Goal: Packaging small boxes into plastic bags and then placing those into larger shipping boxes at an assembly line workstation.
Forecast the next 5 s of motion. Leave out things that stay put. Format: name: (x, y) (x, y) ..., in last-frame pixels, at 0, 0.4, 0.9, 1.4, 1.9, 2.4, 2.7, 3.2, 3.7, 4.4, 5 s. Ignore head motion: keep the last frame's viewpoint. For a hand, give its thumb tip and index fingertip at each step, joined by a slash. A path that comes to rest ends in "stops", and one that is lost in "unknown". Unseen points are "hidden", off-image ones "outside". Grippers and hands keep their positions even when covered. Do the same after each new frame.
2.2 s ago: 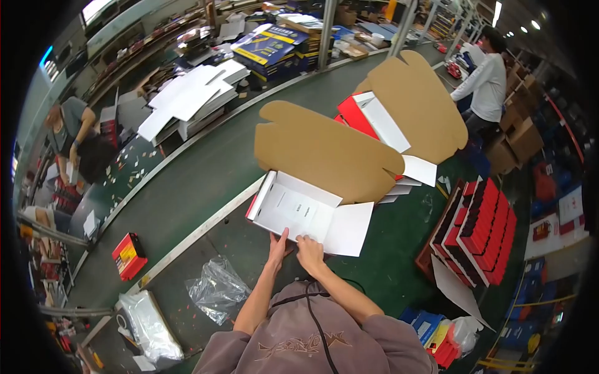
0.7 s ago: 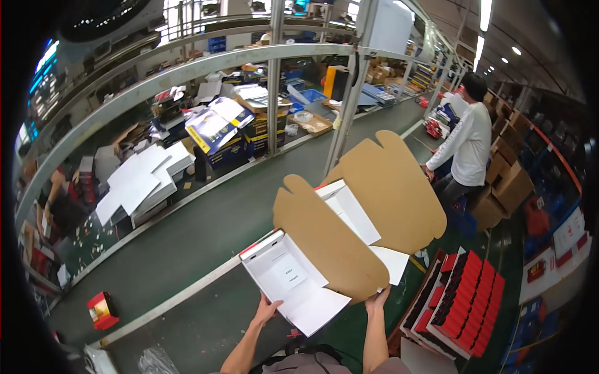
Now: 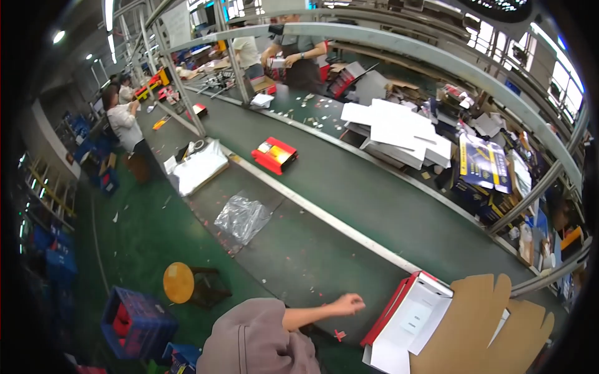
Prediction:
clear plastic bag: (242, 219) (245, 217) (277, 219) (246, 217) (293, 223) (278, 201) (310, 215) (319, 194) (333, 193) (344, 211) (370, 212)
red power inverter with yellow label: (274, 155) (274, 155) (274, 155) (274, 155) (274, 155) (274, 155) (274, 155) (274, 155) (319, 150) (338, 167) (354, 174)
left hand: (367, 309)/(365, 304) (266, 223)/(258, 216) (259, 206)/(258, 210) (231, 188)/(245, 193) (276, 199)/(276, 200) (268, 173)/(269, 175) (294, 202)/(292, 204) (306, 180)/(310, 181) (318, 168)/(320, 170) (333, 175)/(328, 182) (345, 188)/(345, 193)
right hand: outside (328, 349)/(329, 349) (259, 215)/(265, 212) (258, 201)/(251, 203) (318, 195)/(317, 197) (298, 180)/(301, 184) (317, 176)/(319, 181) (320, 165)/(325, 168) (358, 176)/(353, 187) (376, 192)/(371, 199) (385, 215)/(381, 213)

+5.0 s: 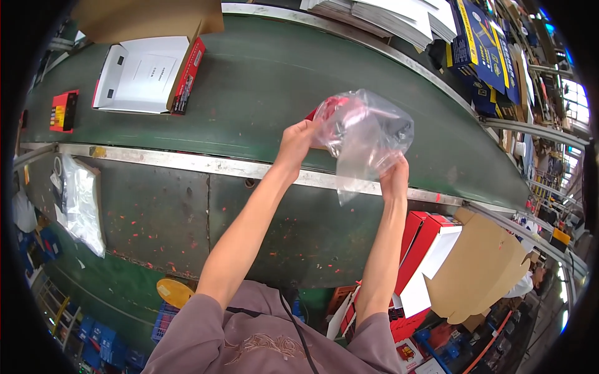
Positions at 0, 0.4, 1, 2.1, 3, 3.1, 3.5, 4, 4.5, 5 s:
clear plastic bag: (365, 138) (371, 161) (373, 194) (375, 172) (317, 242) (297, 237) (304, 80) (323, 84) (311, 79) (327, 81)
red power inverter with yellow label: (360, 126) (377, 144) (390, 171) (380, 169) (317, 246) (298, 243) (292, 77) (315, 83) (305, 79) (327, 81)
red and white carton with brown lid: (150, 58) (150, 58) (150, 58) (150, 58) (150, 58) (150, 58) (213, 37) (302, 57) (311, 57) (343, 61)
clear plastic bag: hidden hidden hidden hidden hidden hidden hidden hidden (73, 206) (60, 211)
left hand: (317, 122)/(322, 133) (338, 118)/(330, 136) (357, 129)/(357, 141) (380, 143)/(374, 138) (322, 289)/(293, 258) (292, 289)/(280, 264) (176, 76)/(178, 75) (206, 85)/(204, 81) (83, 172)/(86, 178) (65, 191)/(68, 191)
right hand: (395, 150)/(386, 143) (403, 160)/(395, 159) (412, 173)/(407, 176) (398, 190)/(405, 187) (359, 278)/(351, 260) (358, 271)/(351, 249) (333, 57)/(323, 61) (324, 72)/(334, 74) (295, 117)/(314, 103) (256, 220)/(259, 207)

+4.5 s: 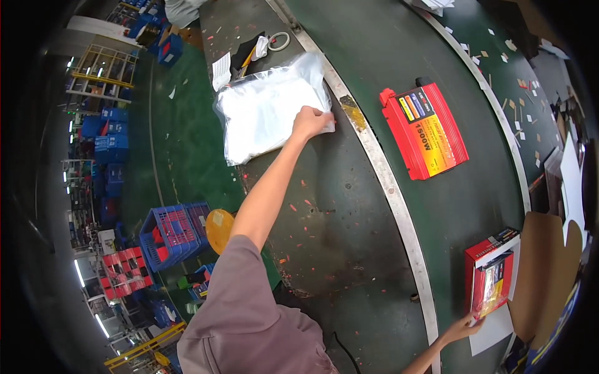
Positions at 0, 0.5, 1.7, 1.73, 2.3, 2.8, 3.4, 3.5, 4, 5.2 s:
clear plastic bag: (492, 285) (483, 346) stops
red power inverter with yellow label: (492, 285) (483, 346) stops
red and white carton with brown lid: (507, 280) (504, 344) stops
clear plastic bag: (276, 110) (263, 99) (325, 366) (329, 368) outside outside (446, 252) (454, 235) (485, 277) (470, 291)
red power inverter with yellow label: (424, 129) (424, 129) (424, 129) (424, 129) (424, 129) (424, 129) (424, 129) (461, 221) (505, 266) (491, 304)
left hand: (331, 113)/(321, 115) (301, 103)/(303, 106) (317, 357)/(307, 352) (315, 357)/(305, 351) outside outside (426, 219)/(434, 230) (429, 209)/(441, 215) (483, 237)/(466, 258) (480, 268)/(479, 270)
right hand: (475, 315)/(485, 317) (414, 348)/(421, 342) outside outside outside outside (485, 209)/(487, 209) (479, 192)/(480, 194) (517, 293)/(509, 294) (477, 325)/(481, 318)

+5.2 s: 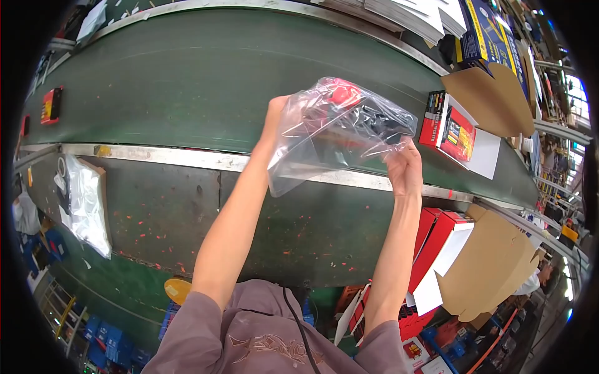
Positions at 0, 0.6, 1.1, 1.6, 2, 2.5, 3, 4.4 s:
clear plastic bag: (337, 131) (356, 129) (368, 136) (383, 145) (390, 134) (422, 147) (441, 155) (338, 248)
red power inverter with yellow label: (360, 117) (375, 120) (388, 129) (402, 141) (407, 130) (427, 136) (440, 148) (349, 254)
left hand: (310, 105)/(313, 107) (332, 102)/(329, 110) (355, 102)/(338, 109) (367, 116)/(363, 120) (375, 112)/(370, 122) (391, 115)/(392, 119) (411, 121)/(414, 122) (306, 269)/(298, 260)
right hand: (401, 143)/(397, 132) (415, 139)/(406, 132) (433, 139)/(421, 144) (437, 150)/(423, 150) (433, 158)/(431, 151) (441, 158)/(437, 153) (437, 178)/(439, 173) (339, 267)/(345, 257)

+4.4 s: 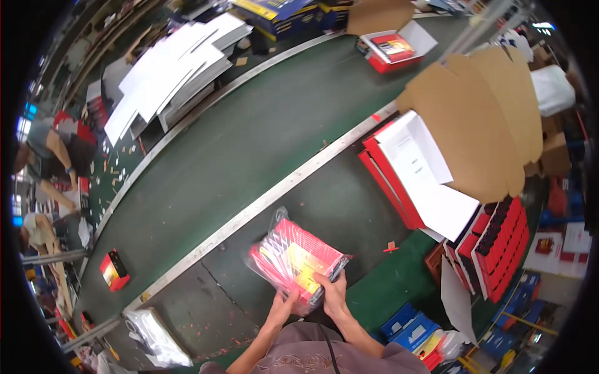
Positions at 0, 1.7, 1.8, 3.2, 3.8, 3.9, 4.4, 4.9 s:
red and white carton with brown lid: (432, 164) (270, 258) (268, 264) (226, 146) (169, 232) stops
clear plastic bag: (295, 260) (311, 319) (292, 307) (233, 150) (306, 102) stops
red power inverter with yellow label: (297, 260) (311, 319) (292, 307) (233, 150) (306, 102) stops
clear plastic bag: hidden hidden hidden hidden hidden hidden (167, 328) (180, 341)
left hand: (296, 293)/(293, 289) (257, 283)/(266, 280) (253, 286)/(260, 282) (213, 185)/(214, 183) (170, 325)/(168, 327) (172, 314)/(170, 316) (171, 312)/(172, 314) (193, 329)/(193, 330)
right hand: (317, 275)/(328, 262) (348, 288)/(351, 262) (323, 275)/(323, 253) (264, 150)/(266, 135) (304, 274)/(298, 269) (304, 276)/(298, 271) (279, 291)/(275, 285) (243, 302)/(247, 297)

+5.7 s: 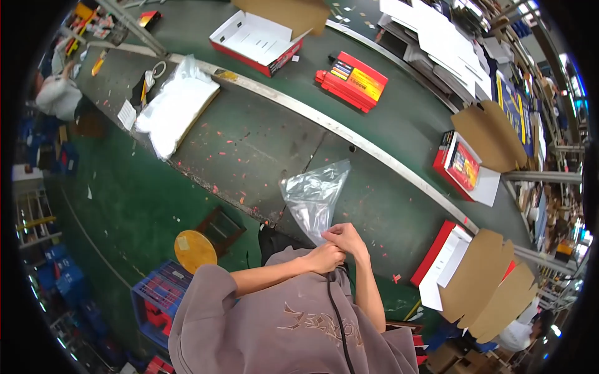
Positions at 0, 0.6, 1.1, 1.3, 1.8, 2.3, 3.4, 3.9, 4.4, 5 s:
clear plastic bag: (314, 196) (307, 217) (307, 220) (328, 227) (380, 213) (380, 243) (401, 128) (420, 139) (419, 145) (425, 144)
red power inverter with yellow label: (354, 81) (354, 81) (354, 81) (354, 81) (354, 81) (354, 81) (354, 81) (429, 122) (430, 129) (438, 135)
left hand: (340, 262)/(339, 260) (347, 272)/(351, 266) (355, 281)/(354, 274) (349, 234)/(341, 235) (370, 203)/(367, 212) (436, 238)/(448, 210) (380, 123)/(385, 126) (414, 112)/(409, 119) (418, 109)/(413, 114) (421, 114)/(418, 122)
right hand: (328, 234)/(332, 233) (318, 250)/(330, 248) (332, 247)/(328, 243) (352, 232)/(356, 236) (422, 220)/(430, 215) (404, 260)/(400, 262) (400, 89)/(400, 91) (450, 139)/(446, 141) (442, 139)/(438, 139) (449, 152)/(444, 148)

